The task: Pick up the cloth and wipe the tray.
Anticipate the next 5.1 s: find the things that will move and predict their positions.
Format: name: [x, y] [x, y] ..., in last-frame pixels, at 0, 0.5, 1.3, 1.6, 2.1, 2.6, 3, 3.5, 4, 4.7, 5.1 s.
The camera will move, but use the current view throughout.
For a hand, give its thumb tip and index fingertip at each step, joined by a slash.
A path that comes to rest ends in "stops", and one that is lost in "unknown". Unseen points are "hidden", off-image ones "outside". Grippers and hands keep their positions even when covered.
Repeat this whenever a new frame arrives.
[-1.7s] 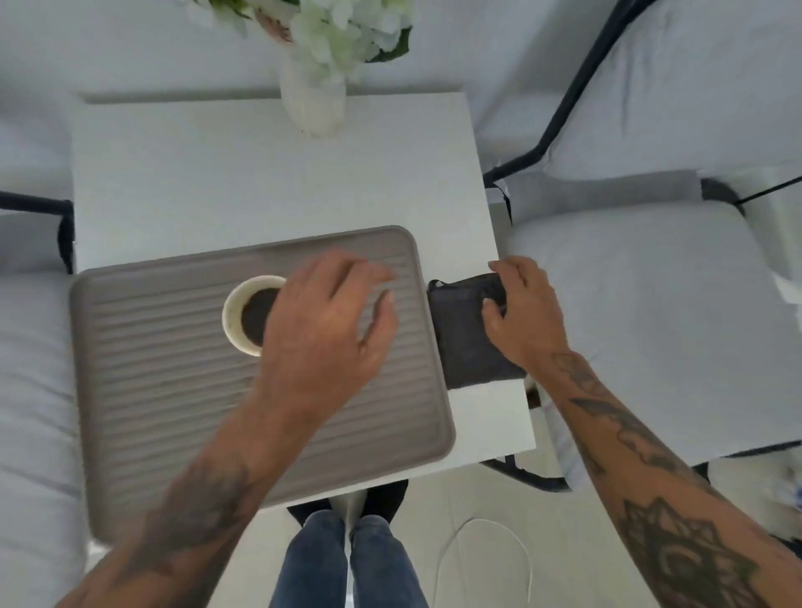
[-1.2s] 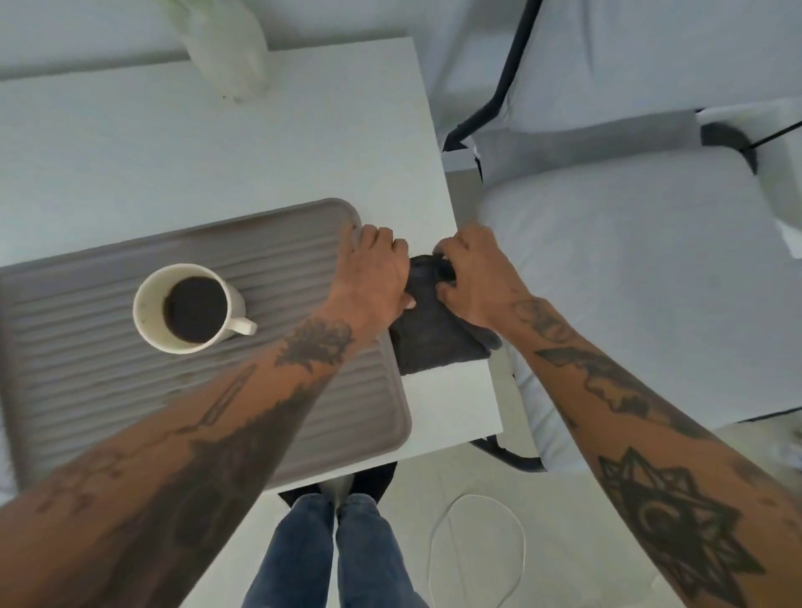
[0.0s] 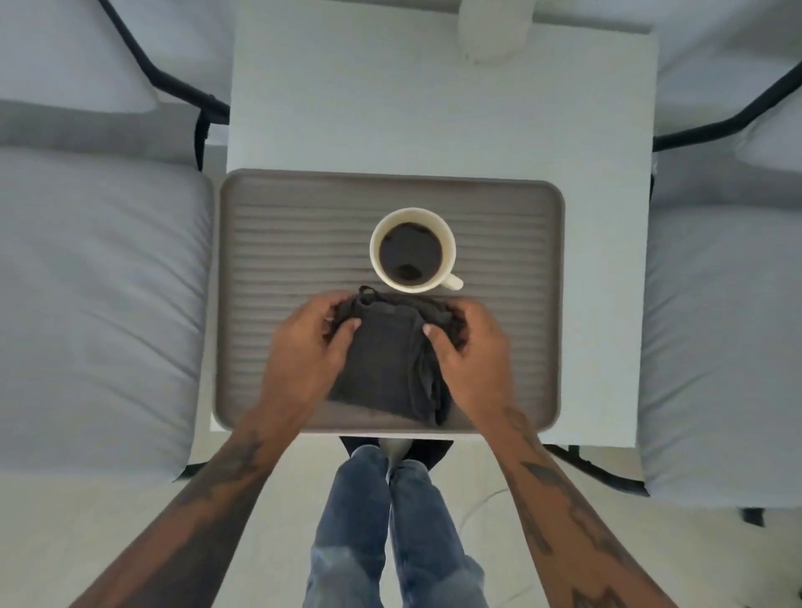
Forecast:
dark gray cloth: [392, 357] [393, 352] [396, 356] [396, 356] [396, 356] [396, 356] [396, 356] [393, 348] [503, 338] [503, 339] [311, 323]
cream coffee cup: [412, 251] [412, 251] [412, 251] [412, 251] [424, 241] [537, 198] [535, 211] stops
left hand: [352, 320]/[349, 296] [417, 373]/[406, 323] [396, 347]/[383, 301] [390, 276]/[367, 211] [411, 279]/[391, 207] [525, 232]/[508, 154] [527, 238]/[504, 165] [305, 386]/[258, 355] [310, 387]/[251, 349] [312, 386]/[253, 347] [306, 389]/[256, 349]
right hand: [428, 327]/[441, 307] [430, 378]/[422, 340] [409, 299]/[469, 213] [414, 292]/[460, 224] [428, 280]/[468, 221] [539, 233]/[590, 181] [539, 243]/[583, 197] [362, 415]/[347, 350] [489, 386]/[474, 347] [479, 377]/[465, 339] [290, 349]/[272, 316]

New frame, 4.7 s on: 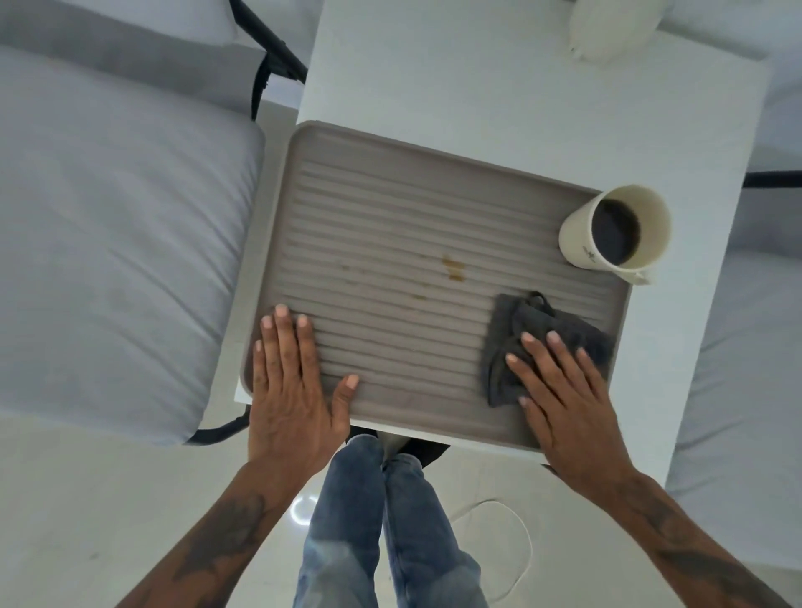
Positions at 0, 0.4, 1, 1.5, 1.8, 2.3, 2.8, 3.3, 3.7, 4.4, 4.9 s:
dark gray cloth: [546, 355] [353, 305] [532, 318] [468, 287] [507, 301] [543, 312] [338, 249] [484, 290] [404, 276] [404, 289] [548, 373]
right hand: [524, 392]/[514, 350] [334, 330]/[318, 291] [500, 348]/[496, 307] [462, 320]/[446, 287] [479, 328]/[470, 292] [527, 323]/[520, 294] [309, 255]/[296, 233] [482, 304]/[466, 280] [385, 286]/[383, 262] [387, 305]/[381, 286] [548, 398]/[537, 371]

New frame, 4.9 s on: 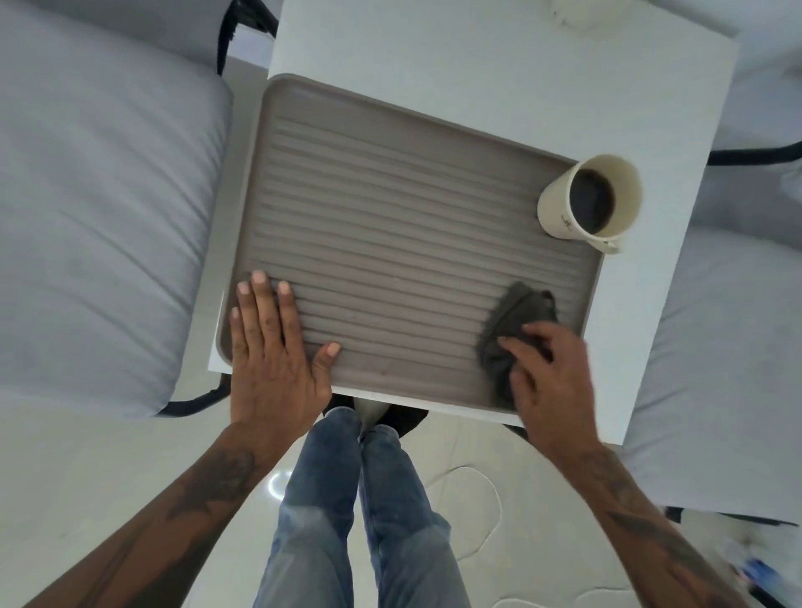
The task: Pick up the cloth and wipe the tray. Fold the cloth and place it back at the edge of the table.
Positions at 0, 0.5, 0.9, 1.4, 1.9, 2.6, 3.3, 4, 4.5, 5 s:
dark gray cloth: [521, 341] [467, 362] [386, 344] [475, 342] [409, 300] [438, 291] [411, 335] [367, 321] [409, 344] [475, 386]
left hand: [331, 336]/[276, 284] [331, 337]/[277, 285] [324, 338]/[276, 285] [338, 348]/[276, 285] [350, 359]/[269, 284] [350, 359]/[271, 283] [348, 353]/[289, 288] [355, 317]/[338, 319] [407, 361]/[397, 308] [428, 392]/[492, 352]
right hand: [521, 363]/[510, 338] [459, 392]/[437, 371] [367, 370]/[346, 352] [449, 376]/[435, 359] [422, 335]/[388, 309] [436, 309]/[418, 283] [440, 340]/[438, 311] [392, 315]/[393, 291] [441, 347]/[424, 322] [484, 400]/[477, 326]

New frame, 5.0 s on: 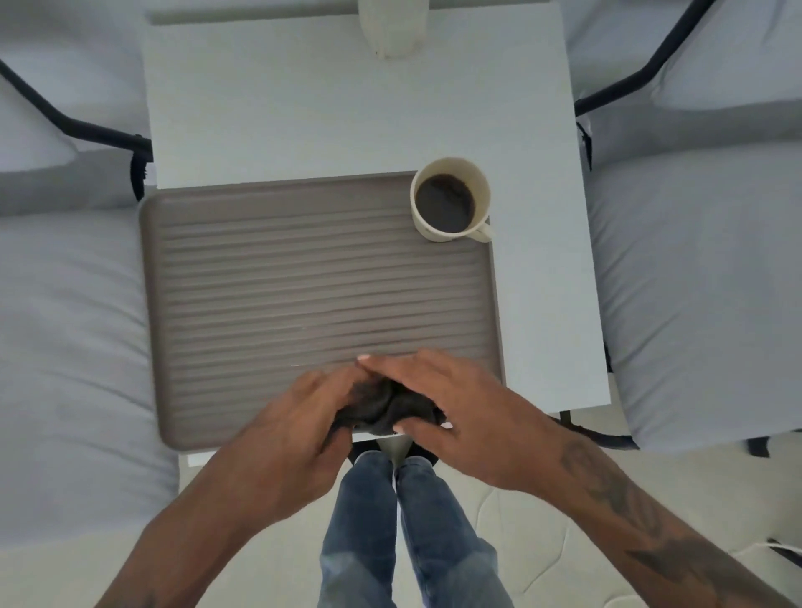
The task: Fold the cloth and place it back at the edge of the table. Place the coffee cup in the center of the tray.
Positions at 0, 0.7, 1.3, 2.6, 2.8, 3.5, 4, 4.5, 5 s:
dark gray cloth: [386, 406] [650, 233] [552, 284] stops
cream coffee cup: [449, 199] [449, 199] [449, 199] [376, 214] [321, 261] [313, 299] stops
left hand: [343, 427]/[384, 370] [618, 266]/[631, 233] [524, 360]/[532, 331] [368, 279]/[341, 177] [313, 325]/[287, 221] [303, 353]/[280, 277] [290, 323]/[279, 282] [234, 313]/[227, 285] [175, 335]/[144, 317]
right hand: [400, 416]/[360, 353] [755, 262]/[740, 238] [564, 349]/[565, 310] [397, 263]/[428, 181] [345, 307]/[371, 225] [328, 337]/[348, 268] [329, 335]/[348, 268] [358, 322]/[379, 263] [469, 297]/[496, 276]

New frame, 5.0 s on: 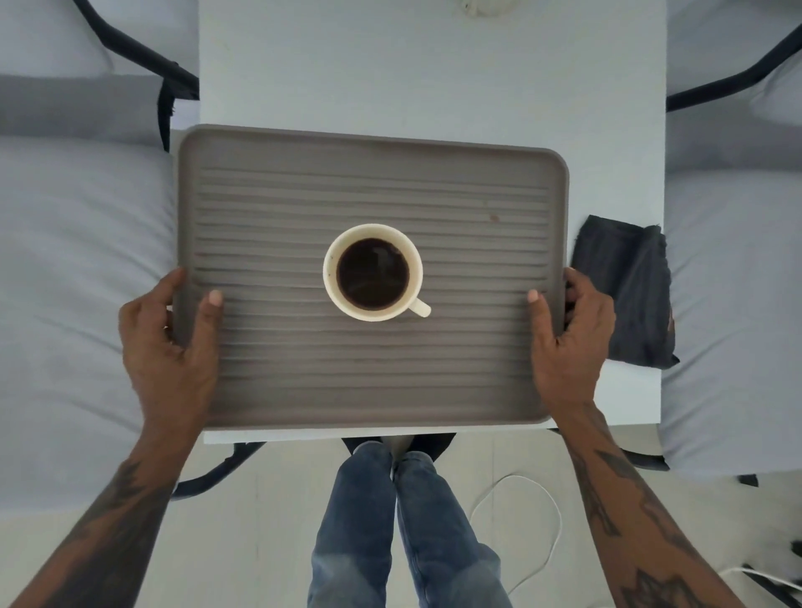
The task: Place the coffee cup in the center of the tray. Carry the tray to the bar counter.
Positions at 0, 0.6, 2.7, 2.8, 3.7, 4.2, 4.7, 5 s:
left hand: [211, 295]/[174, 270] [248, 307]/[212, 276] unknown

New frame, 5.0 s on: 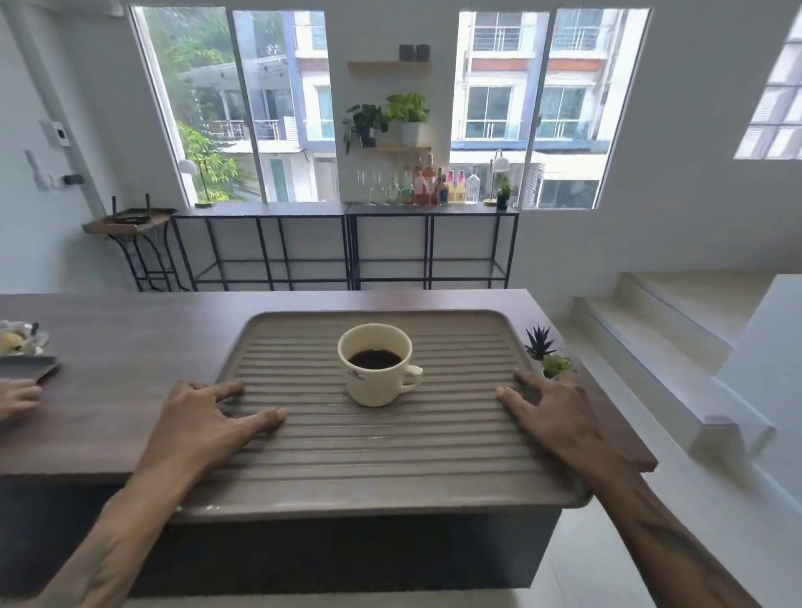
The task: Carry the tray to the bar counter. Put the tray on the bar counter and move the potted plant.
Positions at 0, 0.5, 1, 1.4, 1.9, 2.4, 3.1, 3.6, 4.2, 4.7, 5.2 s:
cream coffee cup: [375, 364] [396, 335] [401, 342] stops
gray-brown ribbed tray: [380, 399] [399, 353] [405, 357] stops
spiky dark succulent in white pot: [538, 351] [538, 351] [538, 351] [538, 351] [538, 351] [538, 351] [538, 351] [538, 351] [538, 352] [542, 350] [497, 282]
green rosette succulent in white pot: [556, 371] [556, 371] [556, 371] [556, 371] [556, 371] [556, 371] [556, 371] [556, 371] [555, 378] [556, 375] [531, 296]
left hand: [286, 416]/[245, 387] [340, 367]/[308, 353] [353, 369]/[324, 358] [353, 378]/[325, 368] [354, 373]/[327, 365] [353, 373]/[327, 365] [359, 343]/[344, 333] [479, 295]/[479, 289] [534, 374]/[529, 343] [549, 368]/[543, 352] [503, 300]/[498, 282]
right hand: [499, 387]/[516, 370] [480, 351]/[494, 341] [474, 358]/[488, 349] [473, 364]/[486, 355] [473, 364]/[485, 355] [473, 365]/[486, 356] [463, 338]/[471, 328] [543, 291]/[545, 278] [536, 389]/[573, 365] [539, 380]/[565, 365] [516, 304]/[540, 288]

